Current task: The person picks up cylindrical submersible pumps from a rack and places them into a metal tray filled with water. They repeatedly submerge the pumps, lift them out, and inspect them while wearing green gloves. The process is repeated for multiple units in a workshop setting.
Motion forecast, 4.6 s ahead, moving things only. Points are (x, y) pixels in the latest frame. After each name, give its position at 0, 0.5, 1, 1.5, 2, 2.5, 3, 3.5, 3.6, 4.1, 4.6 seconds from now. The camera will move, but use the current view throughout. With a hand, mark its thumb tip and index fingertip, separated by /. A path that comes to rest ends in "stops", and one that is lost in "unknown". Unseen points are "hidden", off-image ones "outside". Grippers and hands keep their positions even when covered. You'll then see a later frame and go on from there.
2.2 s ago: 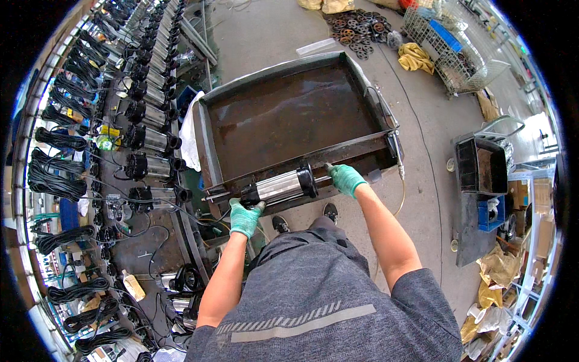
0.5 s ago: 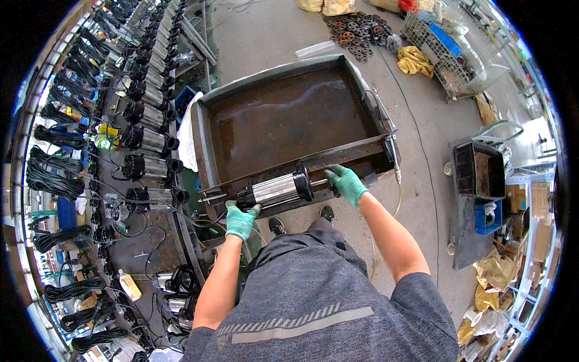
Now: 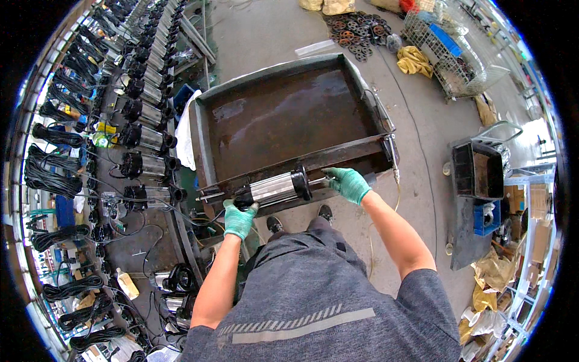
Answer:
steel submersible pump with black ends: (272, 188) (271, 188) (271, 189) (272, 189) (272, 189) (272, 190) (274, 189) (282, 187) (282, 187) (285, 187) (289, 186)
metal T-handle air fitting: (210, 196) (210, 196) (210, 196) (210, 196) (210, 196) (210, 196) (210, 196) (210, 196) (212, 196) (221, 197) (219, 204)
metal air gun with hose: (393, 157) (393, 157) (391, 150) (349, 190) (344, 191) (348, 191) (393, 160) (390, 154) stops
left hand: (255, 205)/(239, 199) (254, 204)/(238, 198) (253, 205)/(238, 199) (254, 205)/(238, 199) (254, 205)/(236, 200) (254, 205)/(236, 198) (256, 204)/(238, 197) (247, 200)/(236, 197) (223, 198)/(217, 192) (211, 203)/(216, 193) (211, 207)/(211, 201)
right hand: (325, 182)/(324, 173) (342, 175)/(345, 157) (381, 133)/(392, 127) (340, 168)/(337, 173) (338, 168)/(334, 174) (340, 173)/(337, 172) (392, 145)/(395, 146) (319, 148)/(323, 144) (290, 161)/(295, 155) (292, 160)/(297, 159) (296, 158)/(301, 156)

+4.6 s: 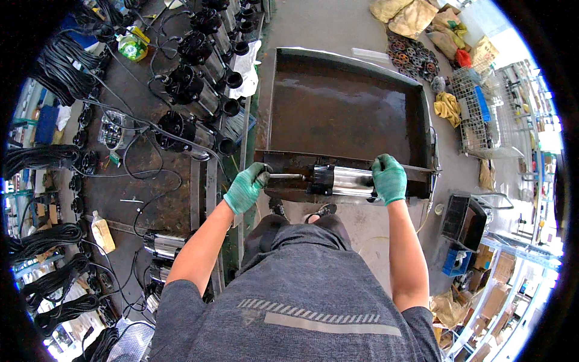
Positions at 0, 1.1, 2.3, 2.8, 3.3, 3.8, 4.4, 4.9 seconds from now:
left hand: (268, 174)/(267, 167) (287, 179)/(288, 168) (280, 184)/(281, 171) (286, 177)/(280, 180) (279, 163)/(275, 178) (281, 185)/(279, 179) (282, 184)/(275, 175) (278, 180)/(278, 169)

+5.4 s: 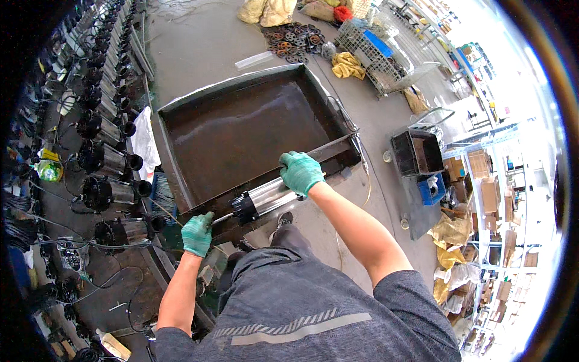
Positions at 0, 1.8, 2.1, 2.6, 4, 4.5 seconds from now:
steel submersible pump with black ends: (268, 196) (270, 194) (270, 194) (273, 197) (287, 186) (287, 186)
metal air gun with hose: (360, 151) (277, 203) (223, 250) (205, 247) (280, 193) (367, 163)
left hand: (208, 225)/(212, 214) (272, 194)/(261, 178) (188, 224)/(200, 230) (190, 221)/(198, 228) (242, 164)/(252, 165) (259, 200)/(253, 200)
right hand: (284, 168)/(283, 162) (288, 226)/(281, 215) (288, 210)/(283, 198) (283, 176)/(281, 173) (299, 212)/(293, 190) (369, 174)/(371, 171)

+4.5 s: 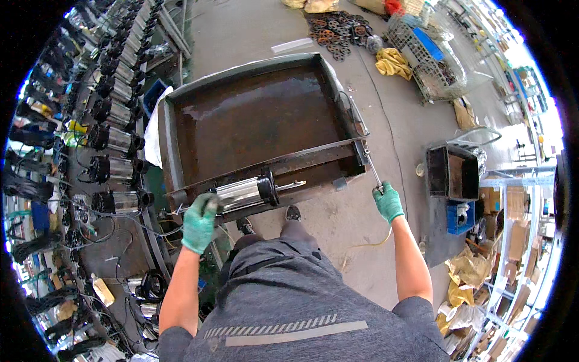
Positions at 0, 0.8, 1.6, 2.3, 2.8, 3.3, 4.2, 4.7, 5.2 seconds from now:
steel submersible pump with black ends: (238, 195) (228, 196) (263, 130) (245, 139) stops
metal T-handle air fitting: (180, 211) (184, 211) (214, 141) (210, 150) stops
metal air gun with hose: (375, 176) (371, 154) stops
left hand: (217, 199)/(216, 197) (161, 243)/(153, 239) (189, 170)/(188, 163) (184, 175)/(183, 170) (181, 175)/(180, 173) (180, 176)/(177, 176) stops
right hand: (375, 189)/(379, 186) (267, 188)/(266, 180) (290, 120)/(290, 109) (264, 128)/(264, 120) (315, 127)/(315, 123) (324, 124)/(330, 128) stops

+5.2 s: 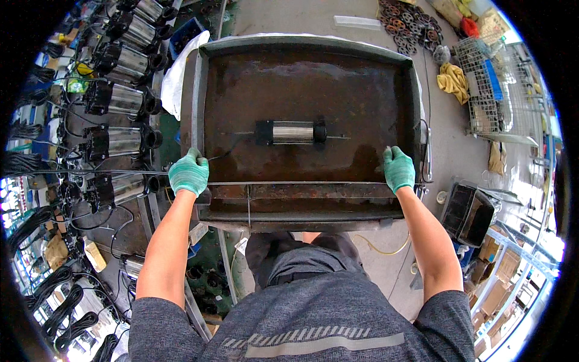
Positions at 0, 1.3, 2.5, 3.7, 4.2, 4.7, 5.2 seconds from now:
steel submersible pump with black ends: (292, 132) (292, 132) (292, 132) (292, 132) (299, 132) (304, 138) (295, 142)
left hand: (200, 158)/(197, 158) (199, 159)/(197, 158) (201, 158)/(197, 157) (199, 157)/(194, 147) (308, 128)/(303, 127) (305, 129)/(299, 129) (286, 139)/(280, 140)

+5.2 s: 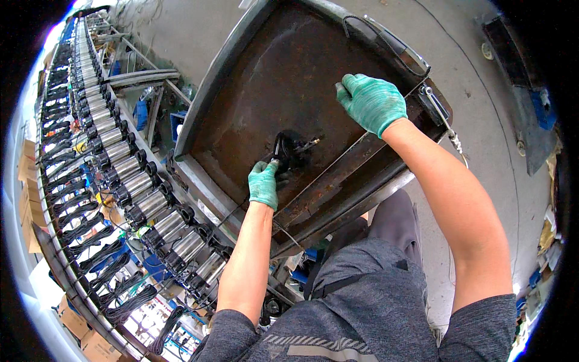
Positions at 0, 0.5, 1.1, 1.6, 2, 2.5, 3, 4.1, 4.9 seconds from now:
steel submersible pump with black ends: (286, 153) (289, 155) (280, 163) (259, 232) (283, 248) (311, 221) (306, 232) (316, 219) (315, 221)
metal T-handle air fitting: hidden hidden hidden (227, 247) (259, 260) (276, 242) (286, 221) (299, 212) (295, 217)
left hand: (275, 160)/(271, 166) (278, 163)/(272, 169) (263, 177)/(258, 184) (255, 253)/(244, 262) (314, 247)/(301, 253) (328, 240)/(315, 231) (274, 256)/(262, 246) (273, 239)/(280, 235) (277, 251)/(270, 244)
right hand: (341, 87)/(351, 88) (342, 87)/(352, 88) (342, 85)/(352, 85) (316, 217)/(299, 202) (354, 197)/(339, 190) (375, 177)/(362, 172) (310, 217)/(306, 204) (317, 203)/(314, 196) (317, 204)/(315, 198)

